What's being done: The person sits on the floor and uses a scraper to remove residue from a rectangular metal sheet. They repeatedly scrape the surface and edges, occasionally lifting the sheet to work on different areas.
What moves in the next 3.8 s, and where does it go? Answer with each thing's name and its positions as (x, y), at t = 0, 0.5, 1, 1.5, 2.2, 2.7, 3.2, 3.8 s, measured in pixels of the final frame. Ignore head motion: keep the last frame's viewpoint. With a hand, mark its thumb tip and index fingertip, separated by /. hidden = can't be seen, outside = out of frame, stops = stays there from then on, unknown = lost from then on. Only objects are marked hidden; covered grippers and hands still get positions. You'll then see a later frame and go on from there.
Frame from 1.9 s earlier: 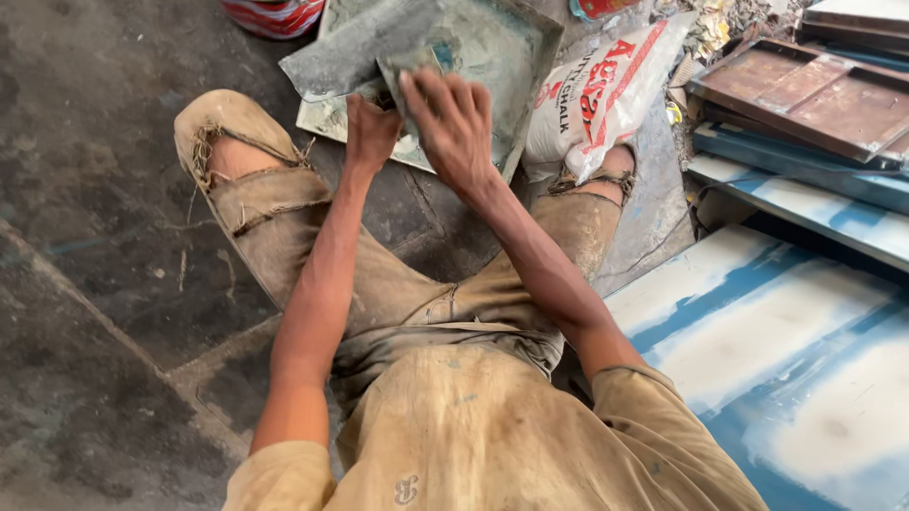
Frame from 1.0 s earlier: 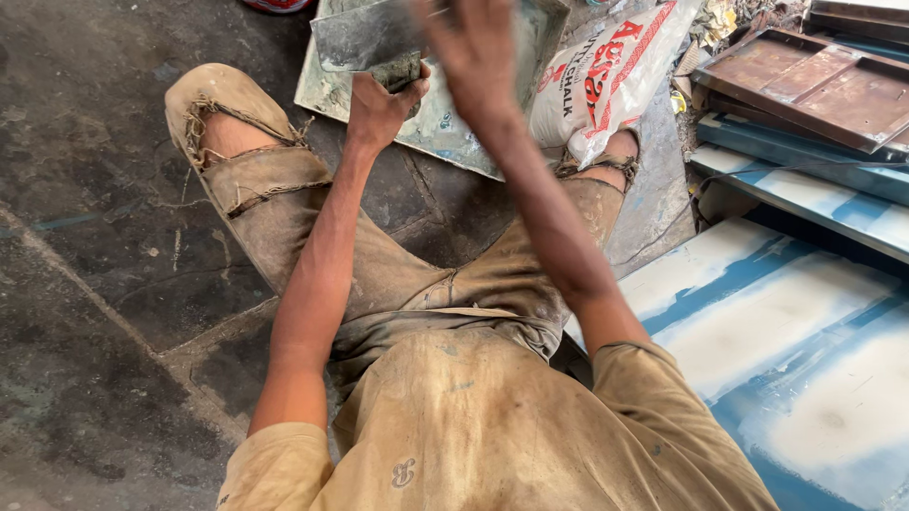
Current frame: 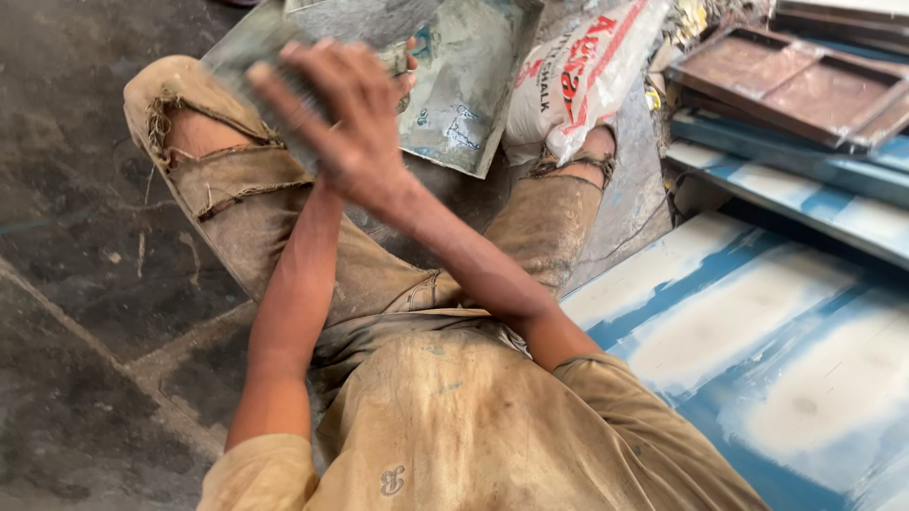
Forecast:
wide T-shaped metal putty blade: (355, 26) (386, 47) (429, 36) (402, 99) (419, 51) (401, 54) (370, 55) (401, 58)
small rectangular metal scraper: (270, 78) (555, 10) (374, 85) (462, 13) outside (518, 86) (399, 38) (451, 42)
left hand: (331, 59)/(383, 39) (428, 76)/(429, 52) (424, 89)/(426, 62) (431, 76)/(433, 57) (394, 90)/(383, 32) (414, 86)/(379, 69) (391, 63)/(388, 77) (412, 67)/(407, 77)
right hand: (289, 95)/(263, 70) outside (389, 95)/(372, 64) (484, 30)/(492, 11) outside (502, 88)/(518, 75) (396, 62)/(385, 17) (431, 17)/outside

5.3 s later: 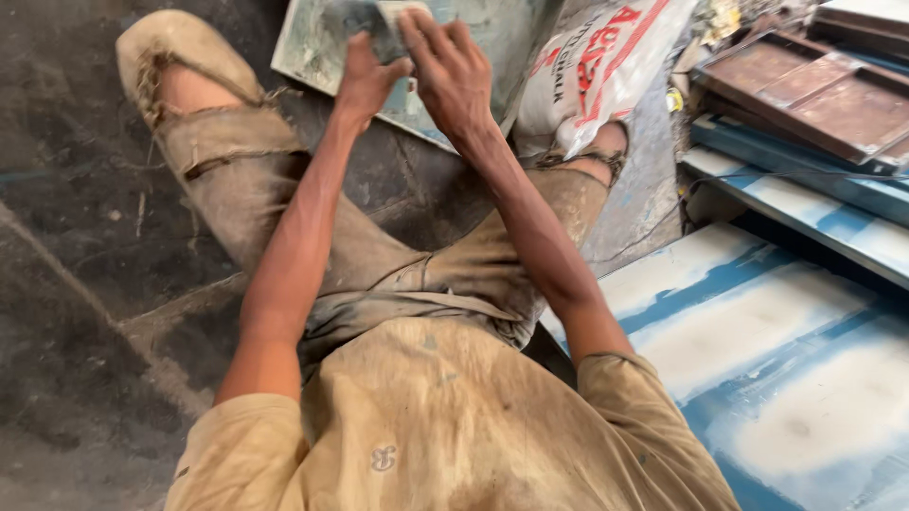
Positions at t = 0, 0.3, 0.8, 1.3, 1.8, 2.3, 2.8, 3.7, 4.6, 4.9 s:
wide T-shaped metal putty blade: (364, 20) (420, 21) (378, 12) outside outside outside outside outside outside outside
small rectangular metal scraper: (403, 23) (374, 33) (423, 8) outside (411, 9) outside outside (404, 11) (525, 25) (530, 12)
left hand: (422, 42)/(417, 30) (428, 45)/(425, 15) (418, 13)/(407, 18) (413, 18)/(404, 26) (428, 21)/(422, 20) (426, 21)/(419, 20) (414, 17)/(411, 9) (416, 29)/(411, 17) (419, 9)/outside (419, 13)/outside
right hand: (422, 43)/outside (380, 39)/outside outside outside (415, 15)/outside (410, 24)/outside (401, 26)/outside (412, 38)/outside (517, 17)/(525, 15) (534, 8)/(530, 6)

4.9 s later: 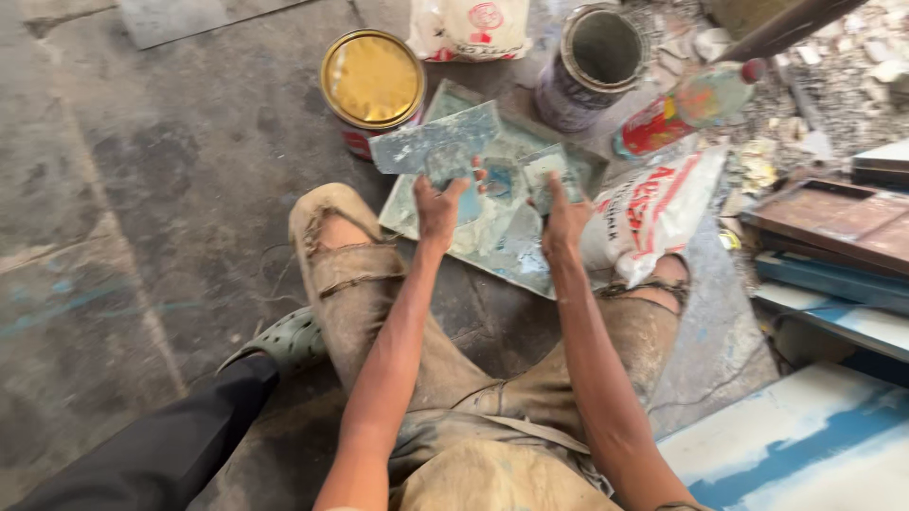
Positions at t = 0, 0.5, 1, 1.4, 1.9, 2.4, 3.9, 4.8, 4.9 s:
wide T-shaped metal putty blade: (439, 146) (440, 153) (470, 175) (457, 178) (439, 180) (447, 171) (439, 174) (471, 201) (470, 199)
small rectangular metal scraper: (550, 176) (570, 187) (503, 171) (458, 160) (433, 173) (453, 161) (504, 194) (531, 208) (560, 205)
left hand: (467, 180)/(468, 159) (468, 177)/(466, 170) (492, 196)/(492, 196) (483, 205)/(475, 210) (464, 205)/(461, 204) (460, 192)/(438, 167) (446, 197)/(420, 166) (455, 230)/(453, 182) (455, 231)/(447, 178)
right hand: (552, 174)/(550, 173) (588, 185)/(565, 159) (483, 137)/(516, 84) (442, 156)/(458, 144) (425, 171)/(442, 152) (432, 171)/(452, 139) (520, 188)/(500, 161) (545, 207)/(543, 190) (545, 207)/(550, 186)

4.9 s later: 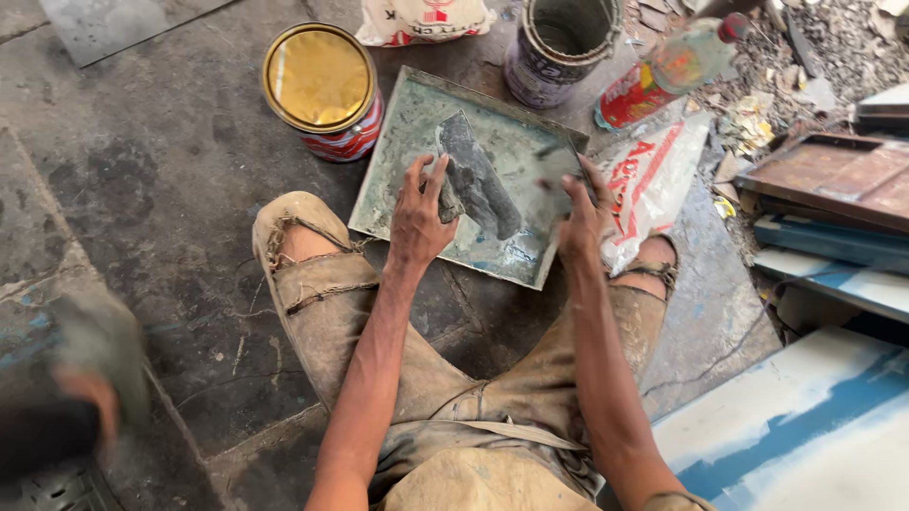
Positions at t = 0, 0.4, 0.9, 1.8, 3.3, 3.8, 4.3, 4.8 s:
wide T-shaped metal putty blade: (473, 179) (481, 181) (481, 193) (447, 237) (454, 234) (453, 233) (453, 234) (457, 248)
small rectangular metal scraper: (584, 177) (558, 185) (526, 196) (462, 272) (462, 266) (463, 258) (460, 263) hidden
left hand: (459, 218)/(443, 156) (473, 217)/(455, 149) (479, 225)/(447, 185) (434, 258)/(426, 221) (432, 242)/(434, 226) (434, 249)/(434, 230) (430, 254)/(423, 213) (432, 259)/(429, 237)
right hand: (565, 180)/(569, 155) (530, 228)/(511, 210) (537, 208)/(515, 185) (471, 270)/(448, 255) (473, 269)/(452, 256) (473, 263)/(452, 255) (467, 258)/(444, 250) (464, 250)/(441, 242)

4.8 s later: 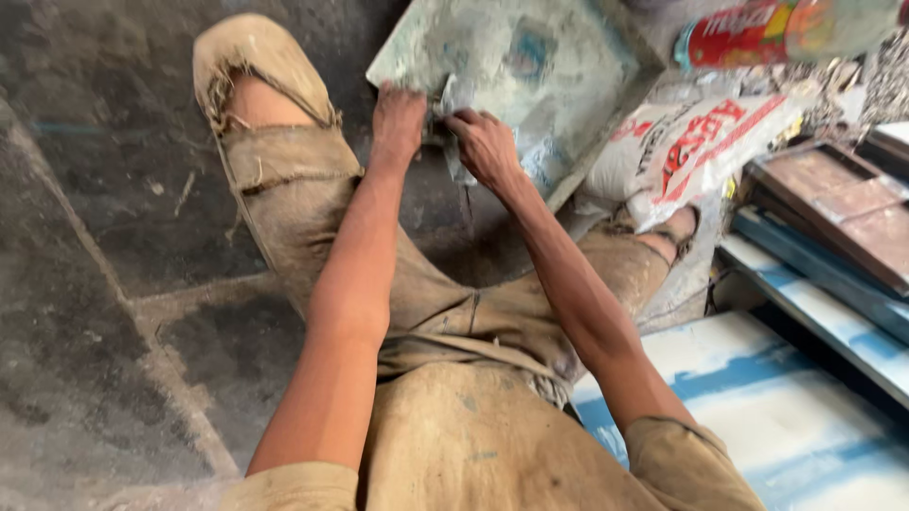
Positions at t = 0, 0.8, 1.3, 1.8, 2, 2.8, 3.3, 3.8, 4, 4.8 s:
small rectangular metal scraper: hidden hidden (443, 123) (452, 118) (452, 122) (449, 74) (460, 74) (470, 82) (465, 113) (461, 147)
left hand: (417, 130)/(421, 103) (419, 151)/(421, 106) (420, 152)/(422, 108) (425, 139)/(427, 99) (424, 146)/(425, 103) (429, 149)/(432, 92) (429, 146)/(431, 90) (432, 148)/(431, 91) (432, 147)/(431, 88) (427, 130)/(434, 80)
right hand: (459, 133)/(437, 115) (469, 108)/(453, 87) (455, 114)/(441, 95) (461, 118)/(445, 101) (462, 115)/(442, 100) (440, 69)/(444, 39) (445, 63)/(456, 41) (460, 73)/(455, 53) (467, 108)/(447, 98) (468, 144)/(438, 140)

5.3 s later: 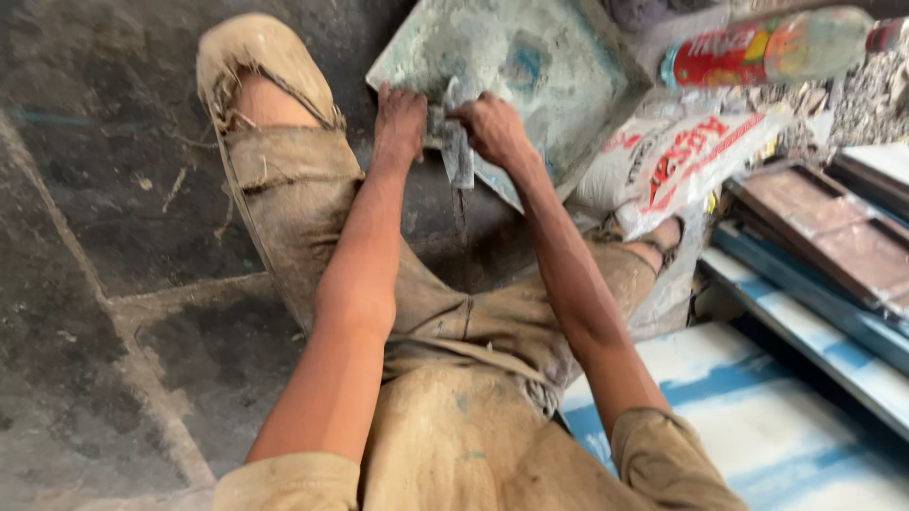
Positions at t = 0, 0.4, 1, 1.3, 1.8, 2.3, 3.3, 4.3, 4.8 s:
wide T-shaped metal putty blade: (453, 133) (451, 136) (450, 135) (450, 131) (452, 133) (455, 133) (446, 139) (444, 198) (363, 207)
small rectangular metal scraper: (454, 116) (441, 126) (453, 146) (455, 141) (455, 142) (455, 148) (629, 380) (476, 136) (446, 185)
left hand: (422, 155)/(424, 92) (420, 158)/(424, 91) (419, 163)/(423, 93) (420, 161)/(422, 90) (422, 161)/(425, 93) (422, 162)/(424, 95) (416, 160)/(427, 103) (407, 215)/(421, 162) (369, 264)/(331, 198)
right hand: (451, 115)/(430, 113) (448, 114)/(421, 136) (468, 140)/(437, 134) (471, 140)/(442, 131) (476, 140)/(441, 132) (476, 138)/(439, 135) (609, 380)/(620, 364) (506, 130)/(516, 125) (434, 198)/(440, 168)

